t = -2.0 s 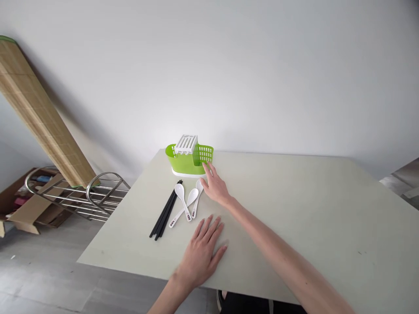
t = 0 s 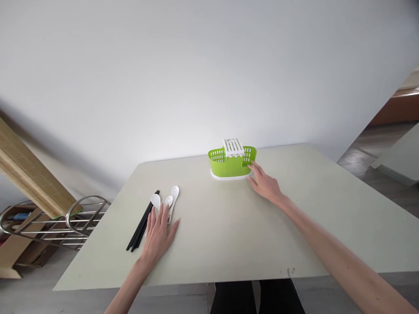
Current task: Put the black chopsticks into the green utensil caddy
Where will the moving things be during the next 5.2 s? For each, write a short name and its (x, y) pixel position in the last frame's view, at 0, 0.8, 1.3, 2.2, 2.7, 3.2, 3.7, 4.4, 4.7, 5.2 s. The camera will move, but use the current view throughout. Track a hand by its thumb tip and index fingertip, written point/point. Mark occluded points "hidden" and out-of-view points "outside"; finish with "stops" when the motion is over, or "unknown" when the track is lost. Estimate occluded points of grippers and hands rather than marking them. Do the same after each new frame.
white plastic spoon: (157, 205) (214, 199) (239, 202) (257, 194) (261, 199) stops
white plastic spoon: (167, 205) (223, 204) (248, 208) (267, 197) (266, 205) stops
white plastic spoon: (174, 201) (223, 187) (233, 182) (284, 194) (286, 202) (285, 203) (285, 203) (285, 203) (285, 203) (280, 201)
pair of black chopsticks: (145, 222) (145, 222) (145, 222) (145, 222) (145, 222) (150, 217) (209, 211) (223, 212) stops
pair of black chopsticks: (144, 222) (144, 222) (144, 222) (144, 222) (144, 222) (149, 217) (208, 211) (219, 212) stops
pair of black chopsticks: (142, 221) (142, 221) (142, 221) (142, 221) (142, 221) (148, 216) (207, 210) (216, 212) stops
left hand: (177, 223)/(169, 204) (233, 224)/(231, 203) (259, 233)/(256, 209) (283, 219)/(275, 197) (204, 206)/(204, 192) (152, 214)/(151, 202) (211, 208)/(206, 196) (219, 209)/(215, 196) stops
right hand: (251, 176)/(249, 166) (285, 204)/(286, 194) (250, 187)/(244, 180) (285, 206)/(285, 196) (292, 214)/(286, 206) (296, 213)/(291, 207) (296, 213)/(291, 208) (296, 212)/(291, 207) (292, 213)/(289, 205) (281, 215)/(280, 207)

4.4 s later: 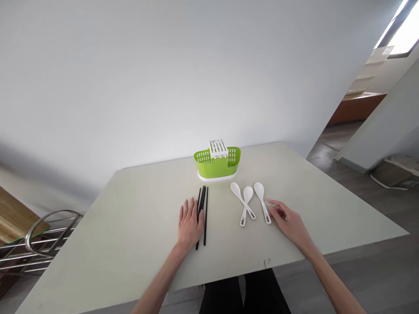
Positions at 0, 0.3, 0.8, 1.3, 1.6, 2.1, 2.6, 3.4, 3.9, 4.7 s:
white plastic spoon: (246, 204) (246, 204) (246, 204) (246, 204) (246, 204) (243, 199) (242, 199) (225, 212) stops
white plastic spoon: (263, 201) (263, 201) (257, 199) (257, 200) (255, 196) (247, 191) (246, 191) hidden hidden (234, 197)
left hand: (202, 212)/(198, 200) (200, 213)/(199, 201) (199, 212)/(197, 201) (200, 225)/(197, 208) (203, 242)/(199, 217) (208, 249)/(210, 226) (203, 247)/(202, 223) (174, 211)/(172, 199) stops
right hand: (271, 208)/(268, 203) (268, 209)/(266, 202) (259, 212)/(259, 205) (258, 212)/(259, 203) (245, 214)/(252, 198) (243, 216)/(243, 199) (244, 217)/(245, 199) (229, 180)/(226, 166) (231, 187)/(229, 172) (205, 206)/(208, 204)

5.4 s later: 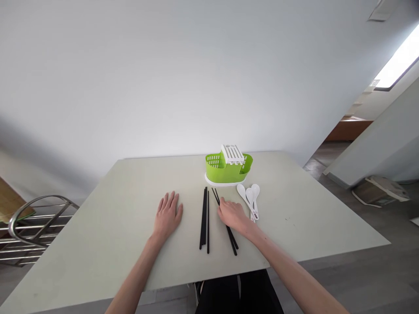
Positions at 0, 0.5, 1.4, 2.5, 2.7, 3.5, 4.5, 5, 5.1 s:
pair of black chopsticks: (225, 222) (243, 206) (244, 206) (241, 204) (239, 203) (246, 204) (218, 148) (218, 151) (218, 151)
left hand: (181, 206)/(179, 195) (182, 206)/(179, 194) (182, 206)/(180, 194) (182, 206)/(180, 195) (182, 206)/(180, 194) (182, 206)/(180, 194) (180, 195)/(178, 186) unknown
right hand: (222, 207)/(222, 208) (240, 204)/(241, 205) (242, 208)/(242, 209) (239, 205)/(240, 206) (238, 205)/(237, 206) (246, 192)/(249, 204) (214, 135)/(218, 145) (213, 144)/(214, 148) (215, 142)/(215, 142)

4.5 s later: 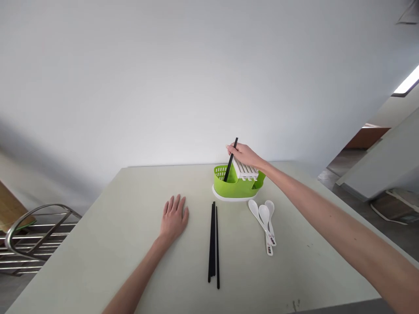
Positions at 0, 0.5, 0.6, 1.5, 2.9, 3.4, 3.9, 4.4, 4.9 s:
pair of black chopsticks: (217, 245) (217, 245) (217, 245) (218, 243) (262, 220) (266, 224) (263, 221) (262, 225) (270, 233)
right hand: (226, 146)/(230, 157) (224, 155)/(224, 159) (226, 153)/(226, 152) (219, 230)/(224, 232) (261, 222)/(265, 226) (264, 228)/(263, 228) (261, 226)/(258, 225) (258, 222)/(257, 223) (261, 210)/(272, 233)

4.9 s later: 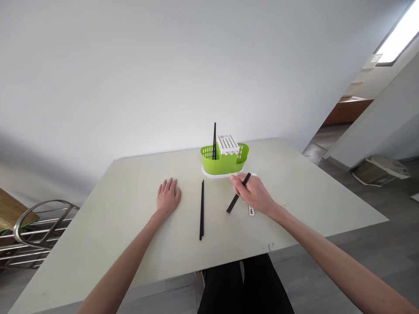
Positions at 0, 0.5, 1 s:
right hand: (232, 176)/(243, 194) (230, 175)/(245, 187) (237, 172)/(252, 191)

